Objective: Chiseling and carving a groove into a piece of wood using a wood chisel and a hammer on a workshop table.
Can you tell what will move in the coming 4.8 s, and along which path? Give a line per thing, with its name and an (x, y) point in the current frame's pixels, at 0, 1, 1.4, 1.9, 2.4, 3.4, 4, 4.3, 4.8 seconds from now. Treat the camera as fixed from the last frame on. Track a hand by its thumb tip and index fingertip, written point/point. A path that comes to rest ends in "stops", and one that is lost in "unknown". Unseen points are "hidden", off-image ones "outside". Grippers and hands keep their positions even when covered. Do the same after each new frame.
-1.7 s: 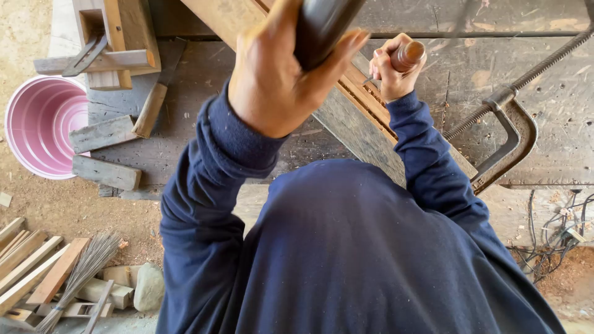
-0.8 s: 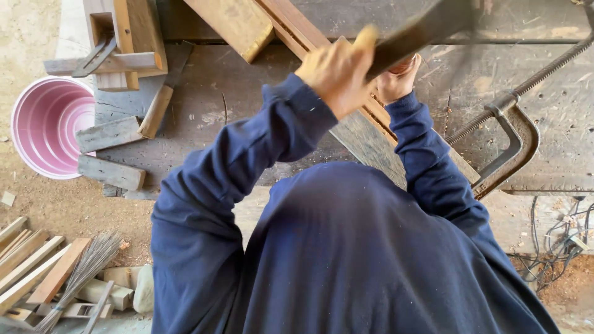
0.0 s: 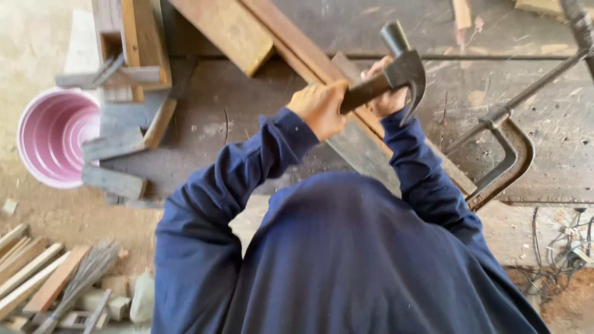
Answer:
claw hammer with dark wooden handle: (381, 83) (311, 124) stops
wood chisel with reddish-brown handle: hidden (344, 41) (411, 103) (415, 92) (404, 85) (401, 82) stops
left hand: (344, 116)/(340, 100) (309, 151)/(295, 146) stops
right hand: (376, 72)/(379, 70) (318, 31)/(328, 40) (405, 88)/(409, 93) (411, 78)/(414, 81) (394, 71)/(401, 74) (387, 69)/(394, 71) (385, 72)/(392, 75) stops

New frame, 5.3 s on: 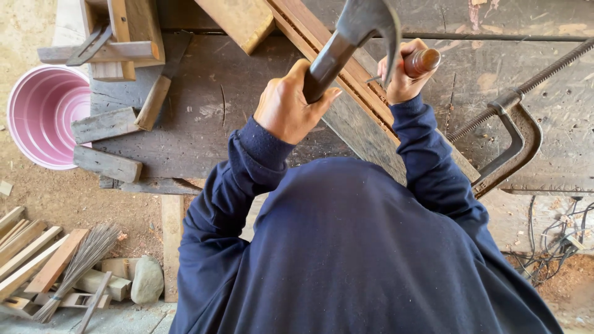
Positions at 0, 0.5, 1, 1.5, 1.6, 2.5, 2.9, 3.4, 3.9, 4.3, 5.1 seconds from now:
claw hammer with dark wooden handle: (339, 48) (421, 51) (510, 17) (459, 52) (518, 24) (403, 54) (328, 70) (305, 113) (307, 117) stops
wood chisel with reddish-brown handle: (408, 67) hidden hidden hidden hidden hidden (390, 61) (372, 40) (343, 25) (371, 51) (448, 102)
left hand: (333, 92)/(312, 84) (371, 90)/(363, 71) (445, 74)/(439, 10) (403, 88)/(395, 46) (434, 80)/(428, 31) (356, 83)/(357, 63) (327, 106)/(309, 100) (307, 140)/(293, 136) (306, 143)/(292, 141) (301, 144)/(290, 138) (301, 144)/(289, 138)
right hand: (394, 49)/(402, 54) (380, 62)/(398, 48) (381, 48)/(388, 51) (373, 48)/(383, 52) (373, 49)/(383, 52) (374, 50)/(386, 53) (369, 52)/(378, 56) (354, 28)/(362, 32) (319, 16)/(329, 24) (347, 50)/(356, 55) (455, 84)/(456, 88)

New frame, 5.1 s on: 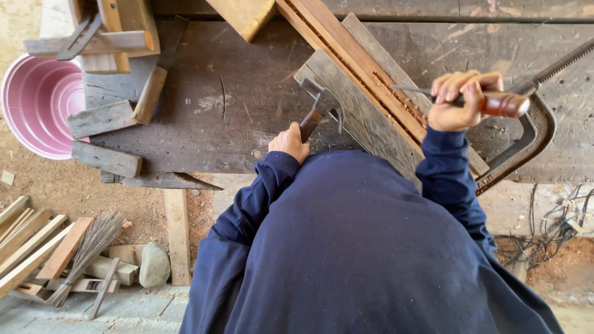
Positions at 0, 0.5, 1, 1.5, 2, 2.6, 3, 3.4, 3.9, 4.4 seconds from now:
wood chisel with reddish-brown handle: (464, 98) (447, 93) (445, 90) (430, 104) (383, 132) (386, 131) (409, 146) (471, 92) (435, 71) (430, 69)
left hand: (308, 141)/(296, 135) (309, 141)/(297, 135) (312, 141)/(300, 135) (319, 131)/(301, 129) (314, 132)/(299, 127) stops
right hand: (472, 80)/(474, 84) (452, 76)/(454, 79) (447, 74)/(451, 77) (420, 103)/(421, 97) (377, 140)/(386, 89) (380, 140)/(389, 90) (407, 159)/(410, 125) (449, 76)/(453, 72) (420, 50)/(423, 56) (411, 48)/(417, 57)

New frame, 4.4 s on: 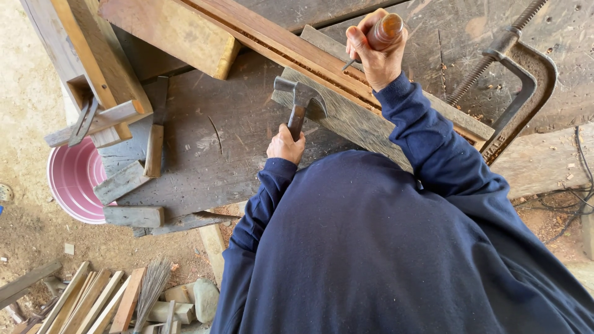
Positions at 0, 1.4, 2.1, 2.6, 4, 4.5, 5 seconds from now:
claw hammer with dark wooden handle: (299, 111) (299, 110) (298, 111) (298, 110) (298, 110) (297, 110) (285, 91)
wood chisel with reddish-brown handle: (376, 41) (371, 43) (365, 54) (366, 47) (348, 41) (350, 38) (356, 36)
left hand: (302, 133)/(288, 134) (302, 133)/(288, 134) (302, 133)/(289, 133) (302, 133)/(289, 133) (302, 133)/(288, 133) (302, 133)/(288, 134) (296, 116)/(283, 119)
right hand: (349, 29)/(359, 34) (341, 36)/(353, 42) (336, 54)/(349, 56) (334, 53)/(348, 53) (318, 51)/(333, 50) (320, 48)/(335, 50) (325, 46)/(339, 47)

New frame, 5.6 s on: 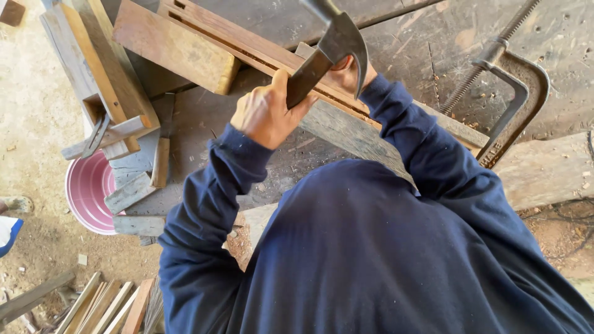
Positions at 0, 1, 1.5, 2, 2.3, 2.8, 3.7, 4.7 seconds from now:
claw hammer with dark wooden handle: (317, 63) (235, 25) (275, 83) (283, 131) (288, 132) (293, 135) (295, 135) (309, 58)
wood chisel with reddish-brown handle: (342, 63) (337, 60) (324, 50) (310, 35) (395, 81) (387, 67) (357, 58) (340, 59)
left hand: (316, 92)/(288, 86) (281, 51)/(256, 57) (296, 115)/(277, 120) (294, 150)/(282, 156) (296, 151)/(283, 157) (300, 154)/(284, 156) (300, 154)/(285, 156) (294, 92)/(276, 77)
right hand: (323, 67)/(325, 57) (310, 69)/(318, 60) (308, 65)/(309, 59) (287, 36)/(298, 37) (384, 69)/(387, 74) (374, 58)/(377, 59) (334, 54)/(344, 55) (311, 61)/(319, 58)

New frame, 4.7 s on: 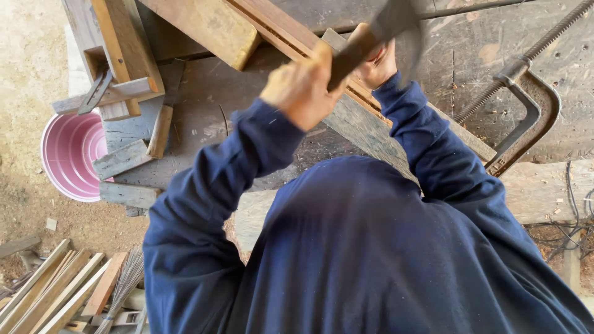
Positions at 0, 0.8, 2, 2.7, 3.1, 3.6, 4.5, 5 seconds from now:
claw hammer with dark wooden handle: (362, 45) (349, 51) (271, 92) (298, 118) (307, 127) (309, 128) (309, 128) (304, 117)
wood chisel with reddish-brown handle: (375, 54) (366, 62) (325, 26) (437, 83) (405, 65) (397, 62) (371, 48) (375, 41)
left hand: (337, 78)/(322, 59) (322, 81)/(311, 64) (283, 119)/(273, 123) (303, 141)/(291, 142) (307, 148)/(294, 148) (306, 150)/(294, 148) (308, 149)/(295, 148) (305, 139)/(291, 138)
right hand: (345, 50)/(353, 49) (351, 56)/(359, 35) (302, 29)/(314, 32) (424, 73)/(429, 72) (385, 57)/(393, 59) (377, 53)/(386, 56) (346, 42)/(355, 47) (346, 40)/(357, 44)

